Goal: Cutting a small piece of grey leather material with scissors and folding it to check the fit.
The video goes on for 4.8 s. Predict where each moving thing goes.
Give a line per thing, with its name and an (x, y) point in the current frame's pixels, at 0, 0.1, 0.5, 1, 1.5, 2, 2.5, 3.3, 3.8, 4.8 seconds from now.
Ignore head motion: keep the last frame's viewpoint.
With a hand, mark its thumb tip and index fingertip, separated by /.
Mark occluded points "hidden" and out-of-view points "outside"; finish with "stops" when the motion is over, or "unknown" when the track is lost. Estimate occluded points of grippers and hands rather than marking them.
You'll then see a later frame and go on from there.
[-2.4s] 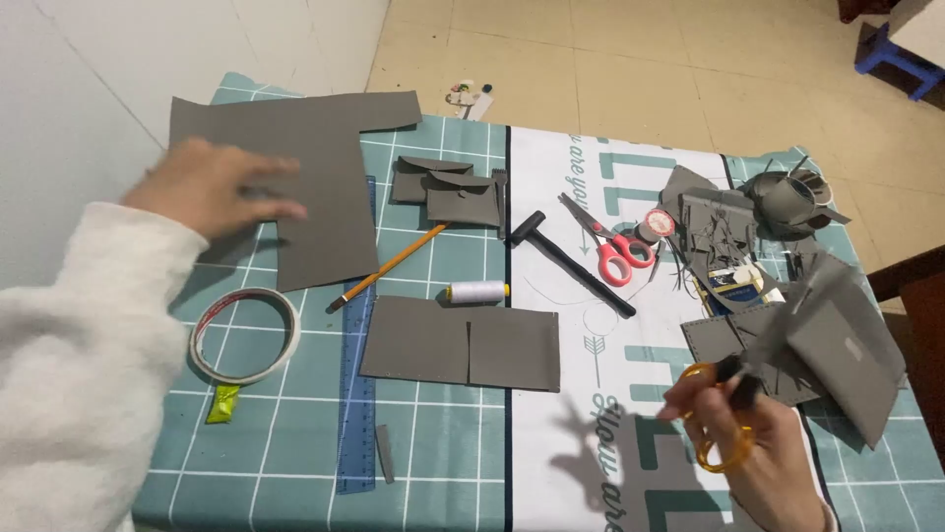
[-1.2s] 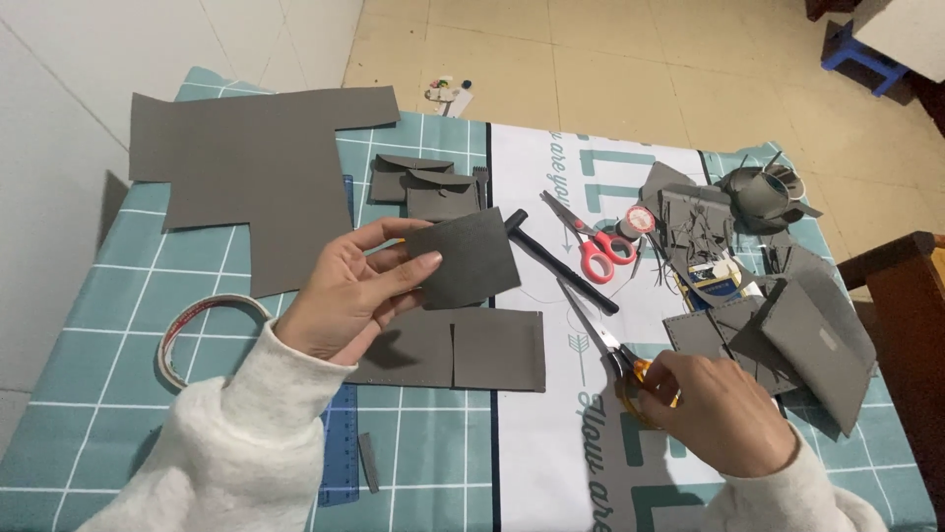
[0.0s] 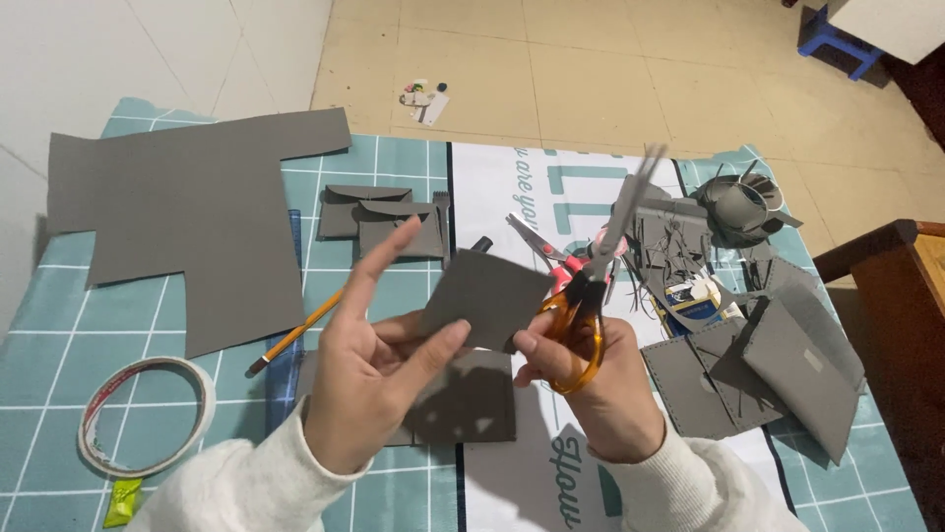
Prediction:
orange-handled scissors: (589, 288) (578, 289) (592, 288) (540, 311) (479, 346) (477, 357) (477, 361) (577, 304) (573, 316) (563, 314)
small square grey leather piece: (484, 300) (472, 309) (462, 354) (406, 248) (384, 256) (390, 265) (388, 266) (440, 335) (464, 307) (437, 297)
left hand: (463, 333)/(411, 226) (452, 321)/(419, 294) (465, 331)/(461, 321) (423, 244)/(418, 267) (441, 287)/(419, 289) (447, 296)/(425, 297) (448, 301)/(430, 293) (457, 352)/(450, 333) (477, 324)/(480, 297) (445, 318)/(436, 306)
right hand: (519, 337)/(527, 344) (516, 341)/(530, 354) (524, 338)/(524, 338) (538, 318)/(479, 349) (501, 431)/(442, 382) (494, 440)/(447, 399) (498, 446)/(446, 405) (519, 350)/(516, 327) (499, 358)/(516, 351) (559, 380)/(488, 331)

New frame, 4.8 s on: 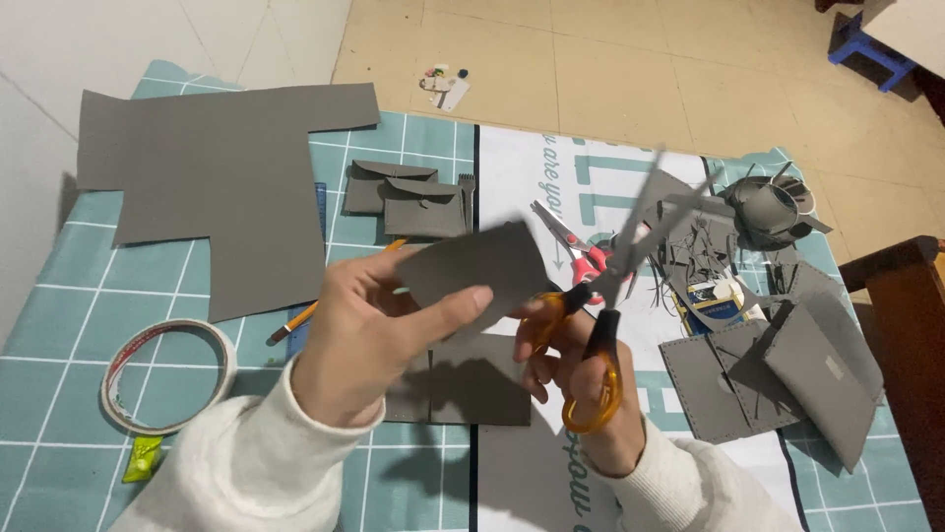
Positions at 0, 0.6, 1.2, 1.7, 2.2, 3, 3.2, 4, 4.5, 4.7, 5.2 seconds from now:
orange-handled scissors: (600, 300) (552, 313) (533, 328) (533, 327) (535, 328) (534, 327) (533, 327) (542, 325) stops
small square grey leather piece: (472, 275) (474, 240) (470, 235) (467, 239) (464, 238) (462, 237) (461, 238) (471, 253) stops
left hand: (480, 297)/(469, 284) (461, 255)/(460, 287) (475, 279)/(472, 255) (474, 282)/(471, 259) (472, 280)/(470, 262) (473, 279)/(470, 266) (472, 278)/(469, 262) (480, 294)/(483, 284) stops
right hand: (597, 365)/(517, 314) (576, 364)/(482, 340) (544, 375)/(482, 345) (541, 375)/(484, 362) (541, 377)/(494, 379) (533, 381)/(502, 389) (532, 376)/(501, 391) (543, 374)/(503, 382) (533, 367)/(503, 382) (534, 364)/(505, 385) (534, 372)/(506, 386)

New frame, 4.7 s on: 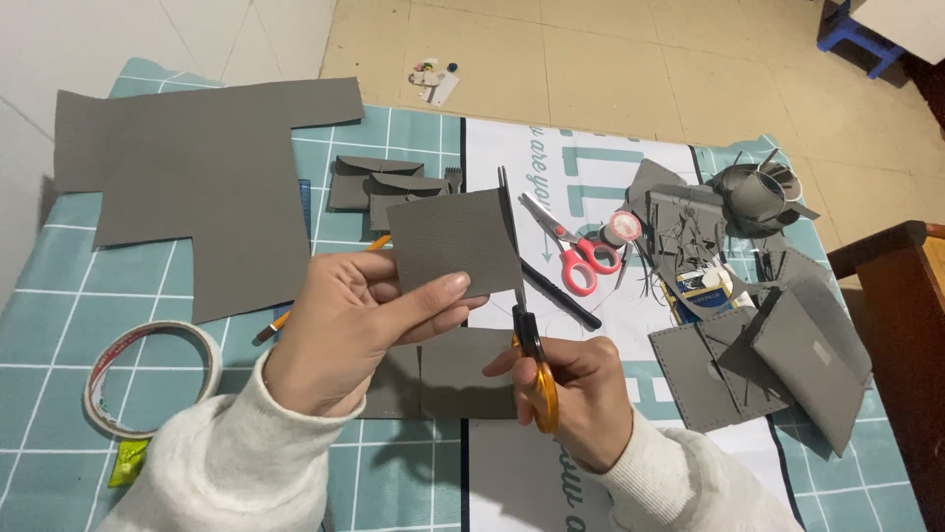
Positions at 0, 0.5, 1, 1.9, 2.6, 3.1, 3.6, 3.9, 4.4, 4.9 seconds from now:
orange-handled scissors: (524, 318) (523, 315) (543, 308) (505, 337) stops
small square grey leather piece: (453, 247) (455, 245) (444, 237) (412, 223) (425, 236) (419, 234) stops
left hand: (461, 286)/(467, 270) (462, 284)/(466, 276) (445, 266)/(426, 279) (435, 261)/(425, 223) (447, 282)/(451, 252) (446, 285)/(447, 260) (445, 279)/(447, 256) (446, 288)/(450, 256) (446, 284)/(450, 261) (445, 284)/(445, 265)
right hand: (519, 358)/(492, 380) (519, 366)/(494, 382) (559, 349)/(492, 359) (522, 388)/(464, 381) (517, 387)/(465, 379) (518, 394)/(466, 381) (515, 392)/(470, 387) (513, 391)/(469, 389) (515, 387)/(470, 394) (508, 387)/(479, 400)

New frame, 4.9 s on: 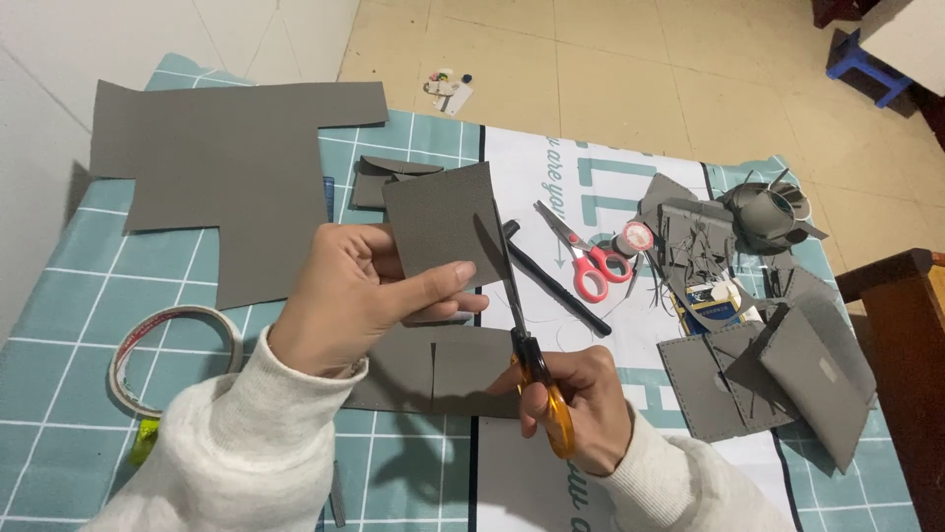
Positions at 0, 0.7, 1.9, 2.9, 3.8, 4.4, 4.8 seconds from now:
orange-handled scissors: (523, 338) (530, 339) (524, 336) (530, 335) (533, 337) (536, 331) (547, 333)
small square grey leather piece: (443, 228) (461, 244) (449, 236) (469, 266) (474, 274) (475, 271) (490, 291)
left hand: (470, 278)/(468, 262) (480, 291)/(478, 287) (472, 285)/(470, 276) (492, 311)/(496, 303) (495, 319)/(500, 312) (486, 266)/(502, 295) (504, 294)/(517, 325)
right hand: (526, 381)/(492, 396) (552, 390)/(487, 390) (521, 384)/(495, 397) (538, 385)/(493, 390) (533, 379)/(499, 391) (544, 366)/(500, 384) (547, 371)/(498, 370)

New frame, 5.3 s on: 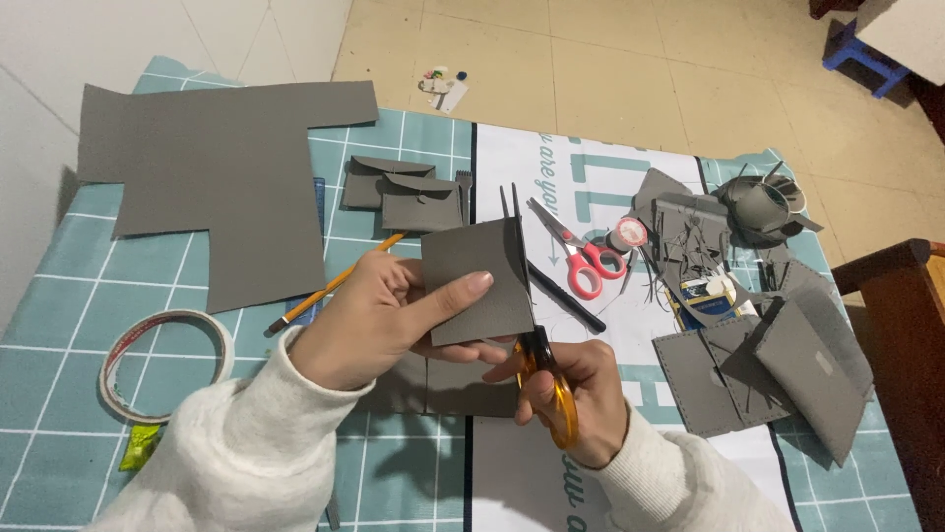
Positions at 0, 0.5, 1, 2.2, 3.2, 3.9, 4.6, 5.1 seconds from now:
orange-handled scissors: (536, 334) (532, 331) (540, 330) (567, 300) (564, 298) (503, 334) stops
small square grey leather piece: (477, 282) (474, 281) (481, 288) (486, 270) (444, 254) (422, 242) stops
left hand: (487, 286)/(508, 289) (488, 285)/(504, 302) (493, 291)/(511, 316) (485, 283)/(476, 278) (465, 254)/(457, 274) (473, 269)/(451, 276) (470, 271)/(458, 265) (470, 266)/(406, 301)
right hand: (534, 376)/(517, 418) (527, 369)/(499, 390) (543, 375)/(496, 369) (506, 330)/(510, 330) (585, 339)/(504, 324) (518, 395)/(464, 368) (520, 390)/(468, 379) (506, 386)/(472, 390)

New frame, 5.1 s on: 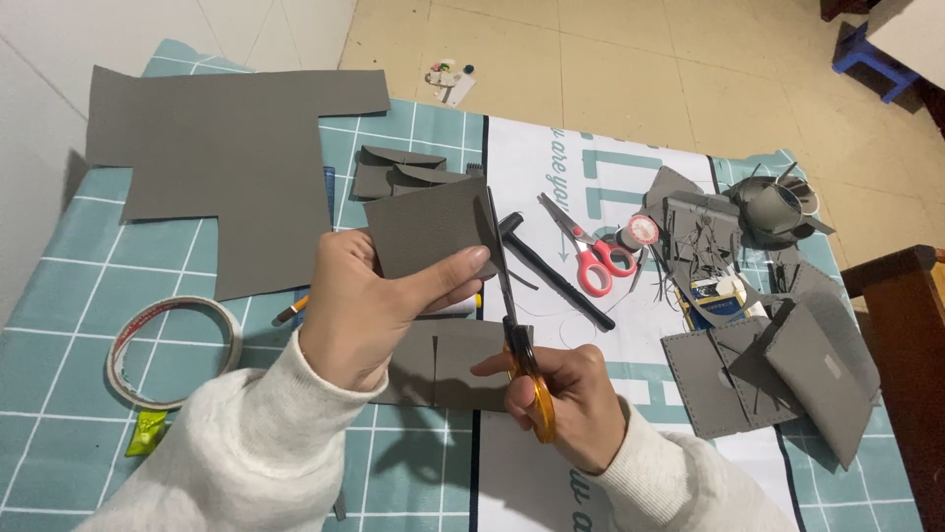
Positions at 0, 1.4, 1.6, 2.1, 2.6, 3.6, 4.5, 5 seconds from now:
orange-handled scissors: (512, 325) (519, 321) (528, 322) (526, 323) (523, 321) (547, 306) (560, 292) (553, 301)
small square grey leather piece: (431, 232) (451, 255) (452, 255) (458, 261) (457, 258) (455, 252) (475, 250) (494, 276)
left hand: (484, 258)/(420, 291) (495, 275)/(482, 264) (497, 276)/(483, 266) (501, 286)/(487, 275) (500, 283)/(485, 275) (495, 274)/(486, 257) (462, 220)/(459, 225) (485, 250)/(433, 286)
right hand: (517, 380)/(480, 383) (507, 367)/(482, 377) (534, 363)/(486, 376) (540, 371)/(482, 370) (509, 379)/(521, 409) (575, 349)/(557, 394) (555, 334)/(562, 356) (549, 325)/(535, 380)

